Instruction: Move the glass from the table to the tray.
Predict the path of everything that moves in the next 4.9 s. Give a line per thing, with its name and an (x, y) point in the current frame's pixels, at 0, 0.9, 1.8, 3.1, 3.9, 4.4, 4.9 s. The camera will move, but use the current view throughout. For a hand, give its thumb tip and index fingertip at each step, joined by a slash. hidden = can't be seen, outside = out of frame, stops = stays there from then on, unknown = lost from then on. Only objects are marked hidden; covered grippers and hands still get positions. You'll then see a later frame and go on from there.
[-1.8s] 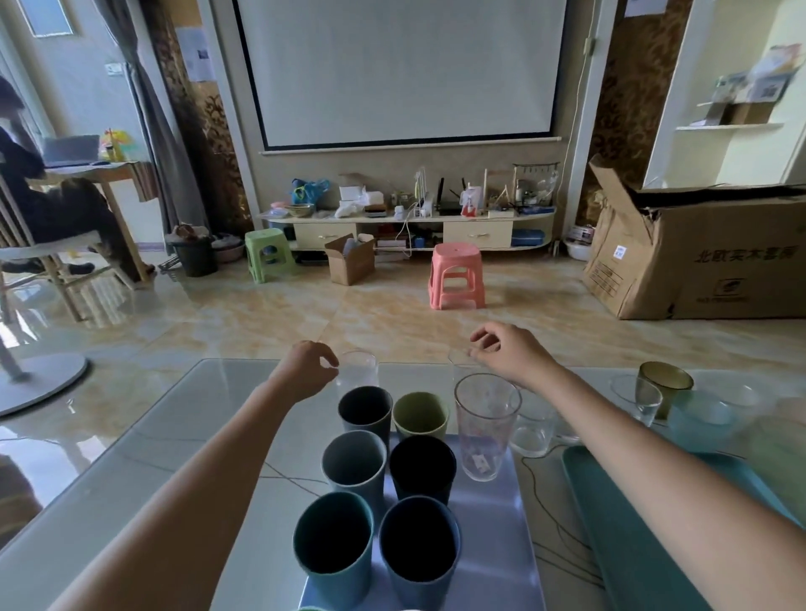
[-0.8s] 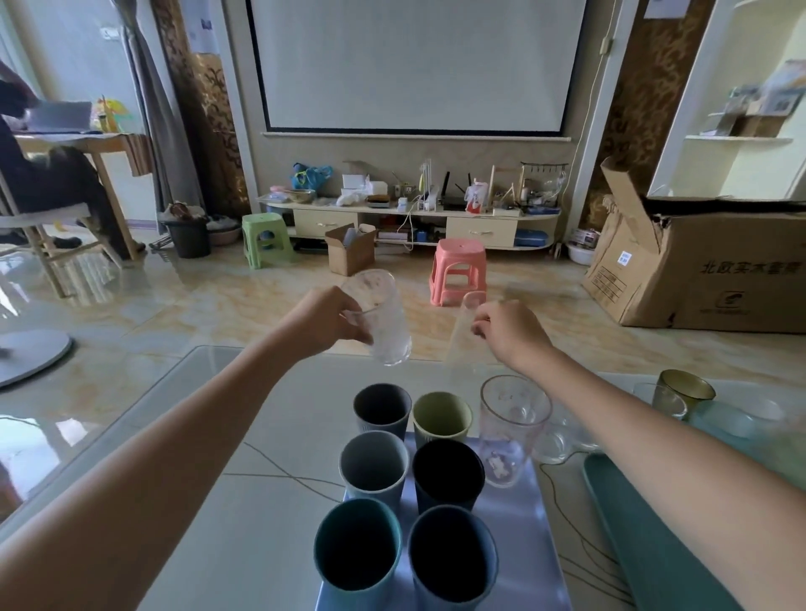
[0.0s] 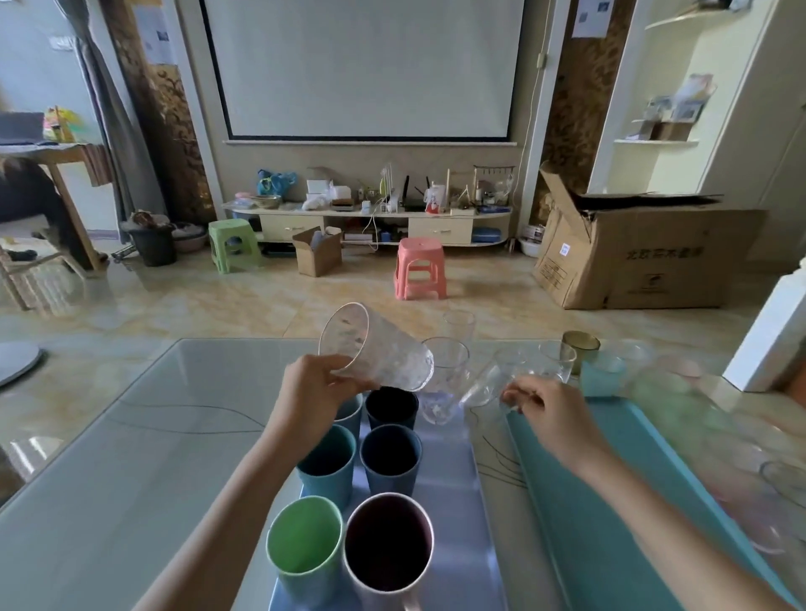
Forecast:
textured clear glass: (377, 349) (337, 364) (354, 367) (455, 456) (449, 459) stops
slim clear glass: (487, 382) (444, 393) stops
left hand: (370, 383)/(373, 367) (345, 397)/(338, 380) (362, 402)/(354, 386) (381, 479)/(396, 470) (384, 476)/(401, 466) (385, 478)/(403, 467) (367, 418)/(378, 414)
right hand: (511, 394)/(500, 402) (449, 399)/(449, 411) (419, 396)/(420, 332) (446, 496)/(458, 433) (447, 490)/(454, 434) (469, 499)/(460, 430) (436, 306)/(457, 290)

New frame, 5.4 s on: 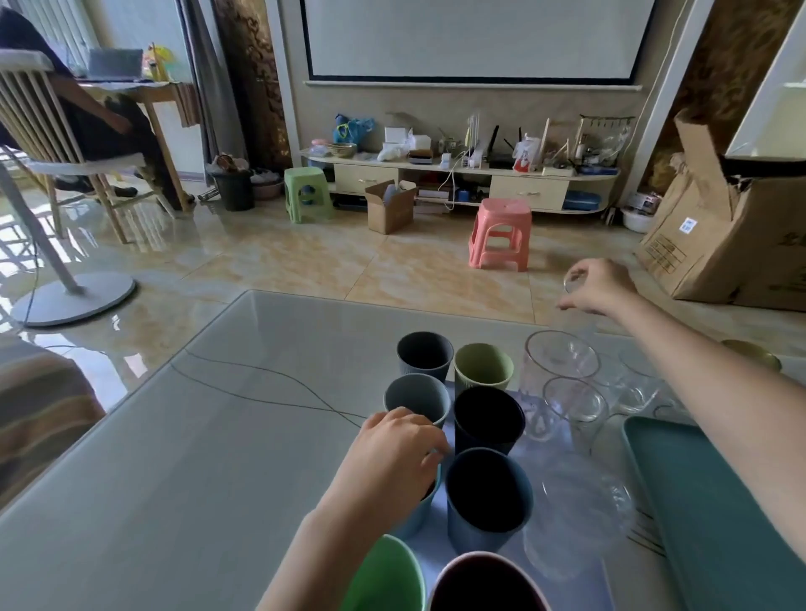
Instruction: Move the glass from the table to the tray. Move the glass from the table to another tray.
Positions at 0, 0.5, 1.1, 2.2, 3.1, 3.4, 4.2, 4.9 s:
tall clear glass: (577, 304) (747, 361) outside outside outside outside outside outside
teal tray: (718, 523) (718, 523) (718, 523) (718, 523) (718, 523) (718, 523) (718, 523) outside
left hand: (443, 437)/(459, 433) (485, 492)/(499, 480) outside outside outside outside outside outside/(700, 568)
right hand: (550, 308)/(567, 281) (735, 356)/(731, 273) outside/(626, 609) outside/(612, 565) outside/(614, 552) outside/(671, 568) outside outside

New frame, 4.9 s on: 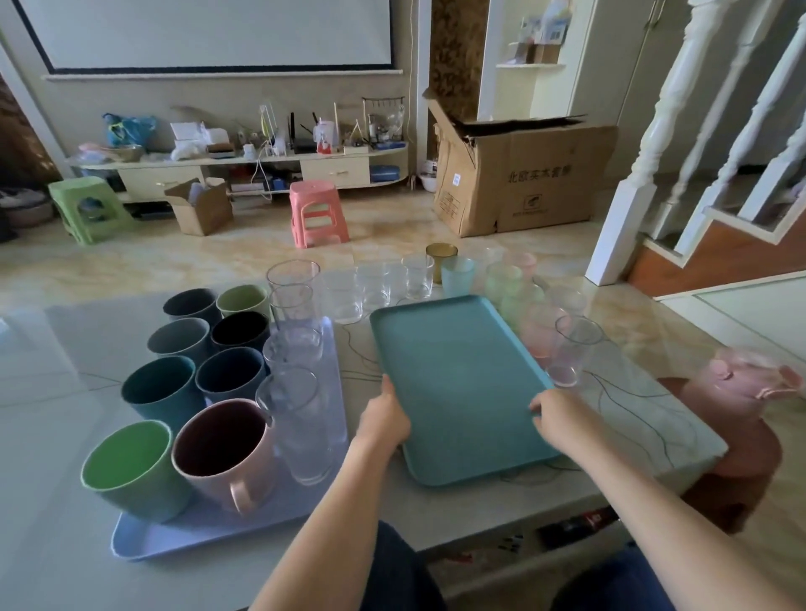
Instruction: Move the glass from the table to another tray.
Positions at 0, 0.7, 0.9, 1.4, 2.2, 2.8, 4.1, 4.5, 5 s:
teal tray: (463, 384) (447, 392) (458, 400) (456, 392) stops
small clear glass: (344, 297) (344, 297) (344, 297) (341, 296) (374, 314) stops
small clear glass: (374, 283) (374, 283) (374, 283) (374, 283) (374, 283) (370, 276) (383, 337) (386, 338) (380, 340)
left hand: (400, 413)/(391, 373) (382, 381)/(380, 360) (386, 346)/(383, 326) (372, 345)/(373, 327) (369, 371)/(358, 324) (368, 368)/(359, 319) (405, 351)/(366, 323) (409, 352)/(365, 311) (426, 283)/(427, 251)
right hand: (540, 416)/(527, 407) (478, 373)/(468, 372) (399, 314)/(387, 307) (345, 298)/(349, 297) (374, 318)/(378, 311) (377, 282)/(378, 282) (403, 344)/(391, 345) (421, 332)/(400, 315) (478, 313)/(458, 295)

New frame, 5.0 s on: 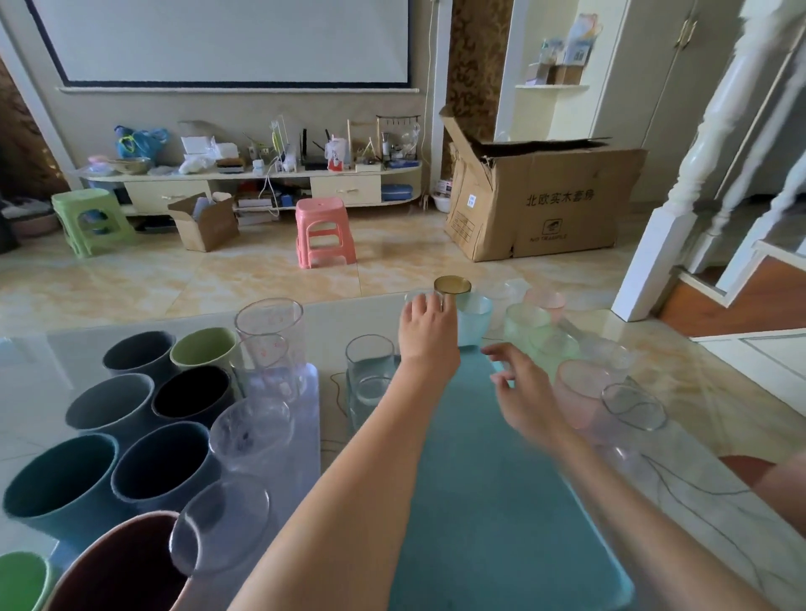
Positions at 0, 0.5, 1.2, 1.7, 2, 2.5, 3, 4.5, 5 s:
small clear glass: (371, 397) (371, 397) (371, 397) (371, 397) (371, 397) (371, 397) (371, 397) (399, 441) (399, 447)
clear faceted glass: (419, 302) (423, 303) (461, 280) (447, 465) (410, 453) (398, 444) (386, 449) (403, 472) (403, 472)
dark-rimmed clear glass: (626, 427) (626, 427) (626, 427) (626, 427) (626, 427) (626, 427) (626, 427) (415, 561) (405, 566)
left hand: (439, 337)/(441, 296) (427, 319)/(434, 299) (472, 298)/(475, 290) (439, 506)/(457, 459) (407, 516)/(421, 447) (405, 516)/(417, 432) (410, 496)/(416, 417) (378, 475)/(392, 473) (379, 479)/(389, 476)
right hand: (505, 378)/(480, 353) (491, 346)/(479, 319) (483, 346)/(493, 308) (448, 496)/(447, 449) (415, 483)/(412, 446) (410, 484)/(401, 450) (450, 472)/(438, 434) (435, 587)/(454, 570) (425, 605)/(440, 573)

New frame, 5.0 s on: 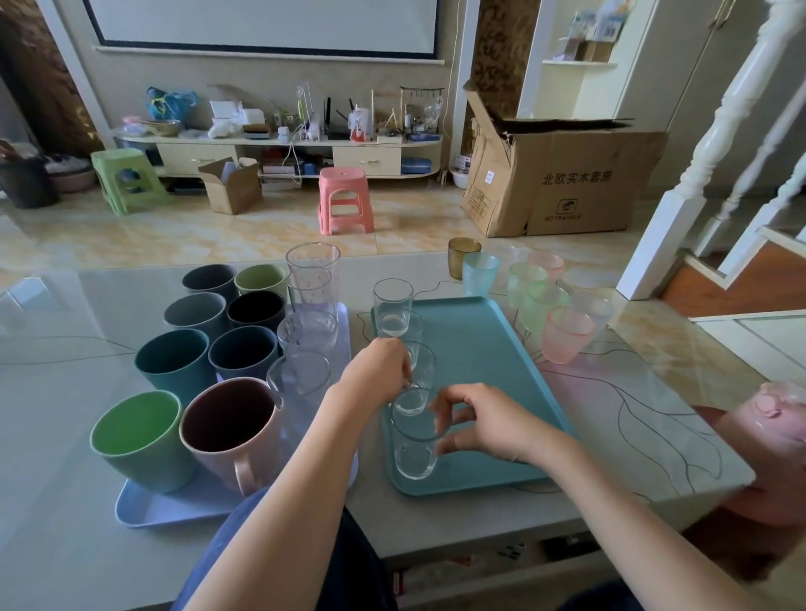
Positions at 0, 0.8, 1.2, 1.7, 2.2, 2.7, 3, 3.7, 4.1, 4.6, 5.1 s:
small clear glass: (414, 363) (404, 332) (399, 318) stops
pink frosted cup: (565, 336) (557, 330) (563, 333) (449, 295) (434, 300) stops
green frosted cup: (542, 309) (542, 309) (542, 309) (542, 309) (542, 309) (541, 301) (525, 297) (444, 326) stops
white frosted cup: (591, 310) (591, 310) (591, 310) (591, 310) (591, 310) (591, 310) (591, 310) (591, 310) (585, 319) (517, 313) (460, 362)
left hand: (399, 380)/(406, 380) (420, 341)/(432, 342) (410, 350)/(426, 343) (412, 352)/(415, 342) (408, 353)/(414, 337) (407, 346)/(425, 333) (403, 352)/(415, 340) (401, 352)/(410, 345) (407, 351)/(415, 340) stops
right hand: (431, 450)/(443, 427) (536, 339)/(544, 318) (563, 340)/(563, 340) (455, 301)/(456, 302) (442, 307)/(440, 304) (530, 308)/(541, 304) (531, 309)/(526, 311) (520, 298)/(517, 284) (584, 325)/(585, 321) (531, 324)/(524, 323) (471, 369)/(465, 369)

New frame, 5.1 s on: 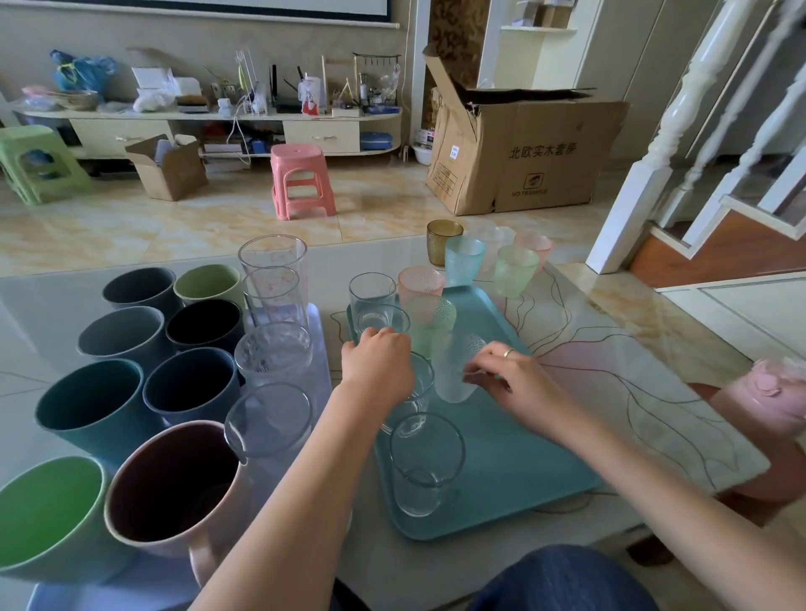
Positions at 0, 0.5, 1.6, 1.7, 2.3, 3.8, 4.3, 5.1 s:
green frosted cup: (514, 271) (514, 271) (514, 271) (514, 271) (512, 270) (520, 458) (504, 461) (516, 458)
pink frosted cup: (533, 248) (533, 248) (533, 248) (533, 248) (552, 237) (583, 462) (568, 460) (514, 311)
blue frosted cup: (463, 261) (463, 261) (463, 261) (463, 261) (462, 265) (417, 293) (429, 323) (429, 290)
amber cup: (443, 241) (443, 241) (443, 241) (443, 241) (444, 226) (349, 289) (347, 304) (353, 273)
left hand: (394, 359)/(402, 345) (392, 351)/(411, 327) (414, 267)/(431, 264) (428, 247)/(443, 246) (452, 248)/(468, 225) (366, 302)/(364, 269) (385, 313)/(386, 290) (393, 270)/(392, 260)
right hand: (473, 376)/(466, 377) (463, 384)/(455, 368) (529, 290)/(514, 289) (528, 267)/(519, 260) (519, 261)/(507, 231) (499, 410)/(518, 407) (485, 421)/(505, 415) (512, 296)/(508, 280)

